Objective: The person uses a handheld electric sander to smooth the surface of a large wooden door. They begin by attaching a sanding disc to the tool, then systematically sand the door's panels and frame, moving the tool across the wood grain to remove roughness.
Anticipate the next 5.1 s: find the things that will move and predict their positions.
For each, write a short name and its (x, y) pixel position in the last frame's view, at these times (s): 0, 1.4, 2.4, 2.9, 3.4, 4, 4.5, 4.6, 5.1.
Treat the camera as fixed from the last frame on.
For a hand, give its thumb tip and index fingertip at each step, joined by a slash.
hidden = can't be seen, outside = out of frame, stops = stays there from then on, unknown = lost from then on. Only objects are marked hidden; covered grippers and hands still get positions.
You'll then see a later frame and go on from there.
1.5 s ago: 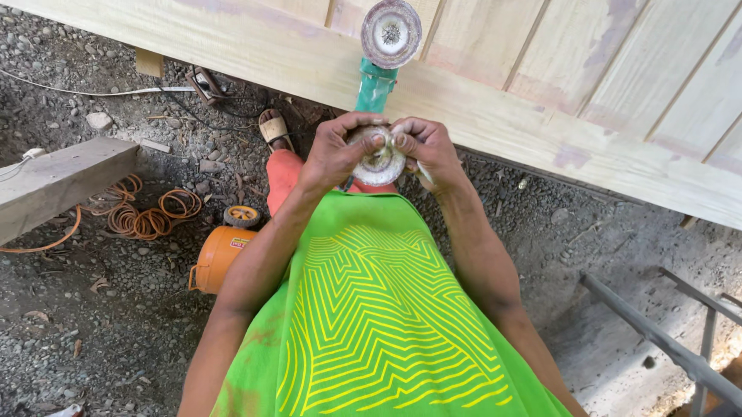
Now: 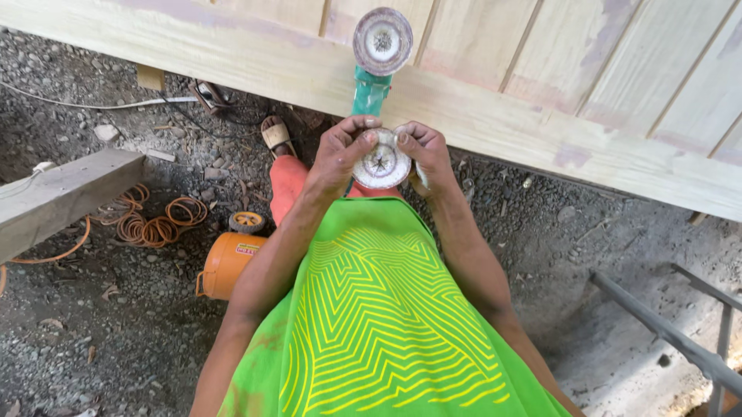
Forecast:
round worn sanding disc: (380, 160) (375, 144) (369, 148) (370, 150) (379, 144) (383, 150) (378, 154) (379, 152) (384, 152)
left hand: (374, 135)/(378, 122) (374, 131)/(378, 121) (367, 125)/(369, 120) (371, 131)/(376, 116) (373, 125)/(367, 111) (378, 128)/(377, 111) (378, 136)/(380, 118) (378, 137)/(380, 118) (385, 134)/(387, 121)

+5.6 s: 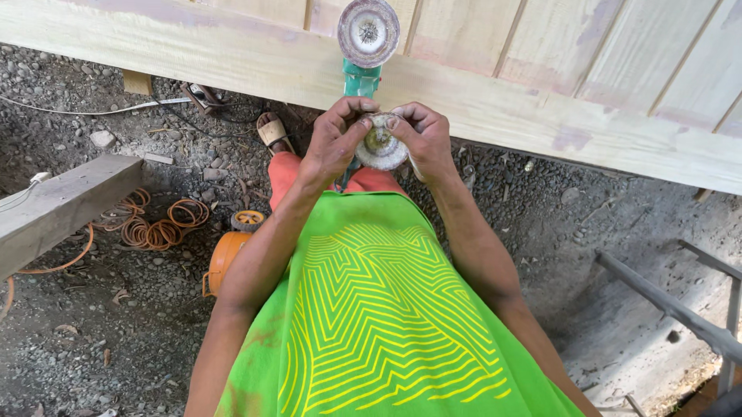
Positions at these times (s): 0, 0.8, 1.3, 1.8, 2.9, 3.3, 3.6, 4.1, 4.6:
round worn sanding disc: (381, 141) (376, 140) (374, 147) (371, 145) (371, 147) (373, 141) (366, 56) (366, 29) (370, 29)
left hand: (370, 124)/(372, 108) (362, 129)/(363, 108) (365, 133)/(368, 115) (364, 131)/(363, 111) (354, 126)/(354, 109) (358, 130)/(361, 115) (354, 62)/(344, 33) (355, 28)/outside (361, 30)/outside
right hand: (391, 122)/(390, 120) (387, 122)/(387, 119) (383, 127)/(383, 119) (379, 121)/(378, 119) (379, 124)/(373, 126) (390, 124)/(388, 125) (383, 52)/(394, 60) (380, 28)/(406, 24) (377, 21)/(391, 8)

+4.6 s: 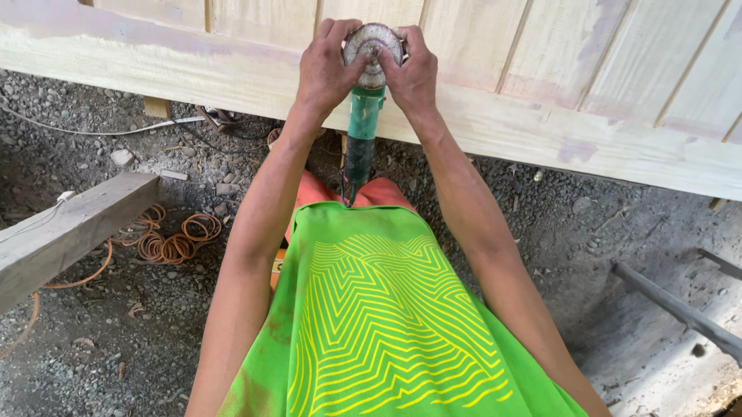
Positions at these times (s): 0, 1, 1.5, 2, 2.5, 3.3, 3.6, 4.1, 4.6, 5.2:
teal angle grinder sander: (366, 111) (366, 111) (366, 111) (356, 124) (354, 131) (357, 133) (356, 133) (357, 129) (359, 135) (365, 131)
small metal lock nut: hidden hidden (443, 92) (365, 61) (369, 60) (369, 61) (371, 58) (367, 53) (368, 62) (377, 66)
left hand: (365, 55)/(356, 24) (364, 55)/(345, 39) (352, 61)/(332, 38) (392, 90)/(350, 47) (390, 82)/(351, 43) (392, 83)/(351, 44) (390, 81)/(350, 42) (390, 81)/(354, 42) (394, 83)/(354, 43) (397, 84)/(361, 43)
right hand: (380, 47)/(393, 34) (375, 62)/(379, 47) (439, 78)/(439, 74) (371, 58)/(366, 53) (373, 66)/(367, 50) (368, 62)/(388, 51) (372, 64)/(383, 50) (368, 58)/(381, 51) (370, 67)/(376, 54) (382, 65)/(371, 29)

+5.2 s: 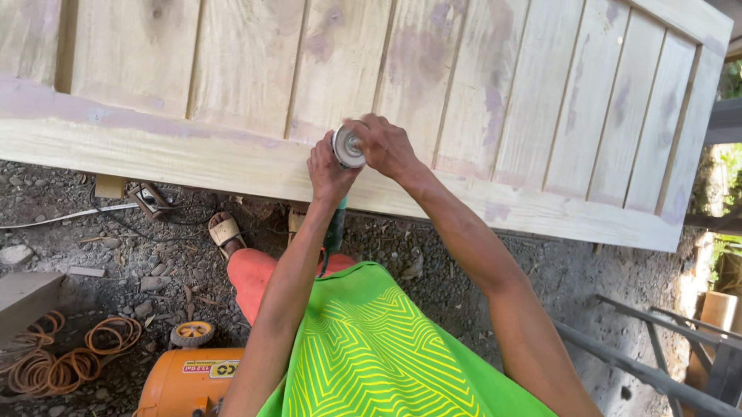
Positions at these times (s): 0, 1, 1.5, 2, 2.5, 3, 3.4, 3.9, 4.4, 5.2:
teal angle grinder sander: (342, 197) (343, 199) (343, 199) (339, 204) (339, 204) (338, 201) (341, 200) (337, 204) (340, 202) (337, 174)
left hand: (363, 161)/(333, 129) (364, 164)/(333, 129) (366, 161)/(337, 127) (362, 166)/(335, 132) (362, 167)/(333, 129) (361, 167)/(335, 130) (365, 168)/(341, 130) (364, 162)/(343, 135) (370, 162)/(339, 132) (346, 207)/(315, 175)
right hand: (356, 144)/(347, 117) (366, 142)/(370, 115) (362, 145)/(354, 122) (350, 148)/(331, 136) (349, 145)/(333, 139) (346, 149)/(334, 129) (350, 136)/(365, 120) (329, 128)/(339, 134) (333, 131)/(347, 133) (357, 189)/(355, 183)

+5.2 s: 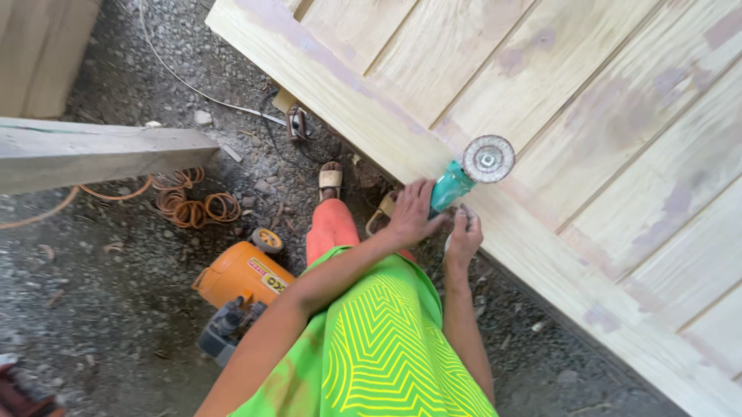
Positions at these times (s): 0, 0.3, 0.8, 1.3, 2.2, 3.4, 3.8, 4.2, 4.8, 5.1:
teal angle grinder sander: (451, 188) (450, 187) (430, 197) (346, 226) (338, 135) (226, 11) (255, 15) (238, 5) (273, 39) (276, 49)
round worn sanding disc: (488, 159) (479, 147) (465, 139) (381, 182) (364, 89) outside outside outside (278, 13) (284, 24)
small metal lock nut: (488, 159) (478, 147) (465, 139) (381, 182) (363, 89) hidden hidden hidden hidden hidden
left hand: (441, 220)/(431, 178) (432, 234)/(426, 192) (118, 360)/(145, 380) outside (291, 181)/(301, 150) (216, 19)/(238, 45) (239, 17)/(256, 43) (226, 10)/(246, 36) (256, 40)/(265, 65) (257, 46)/(267, 70)
right hand: (461, 210)/(462, 203) (450, 198)/(440, 192) (436, 195)/(432, 179) (345, 223)/(353, 213) (351, 143)/(337, 130) (198, 21)/(238, 13) (230, 18)/(265, 25) (220, 17)/(253, 18) (251, 44)/(284, 55) (253, 54)/(283, 68)

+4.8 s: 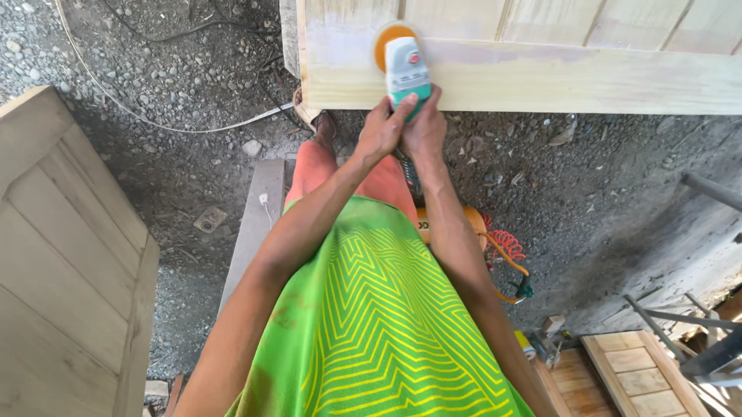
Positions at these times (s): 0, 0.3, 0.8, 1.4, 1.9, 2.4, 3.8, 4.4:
teal angle grinder sander: (408, 79) (419, 87) (401, 82) (503, 95) (455, 88) (448, 78) (442, 90) (457, 82)
round worn sanding disc: (395, 47) (411, 56) (393, 53) (498, 67) (451, 64) (444, 52) (439, 66) (453, 59)
left hand: (411, 98)/(402, 104) (421, 106)/(411, 109) (404, 101)/(403, 100) (507, 114)/(488, 116) (462, 110)/(446, 112) (450, 100)/(444, 105) (451, 108)/(449, 108) (462, 107)/(451, 114)
right hand: (394, 100)/(426, 86) (403, 109)/(433, 99) (397, 103)/(423, 88) (487, 112)/(512, 110) (440, 114)/(469, 103) (437, 106)/(462, 94) (437, 119)/(465, 98) (452, 108)/(473, 99)

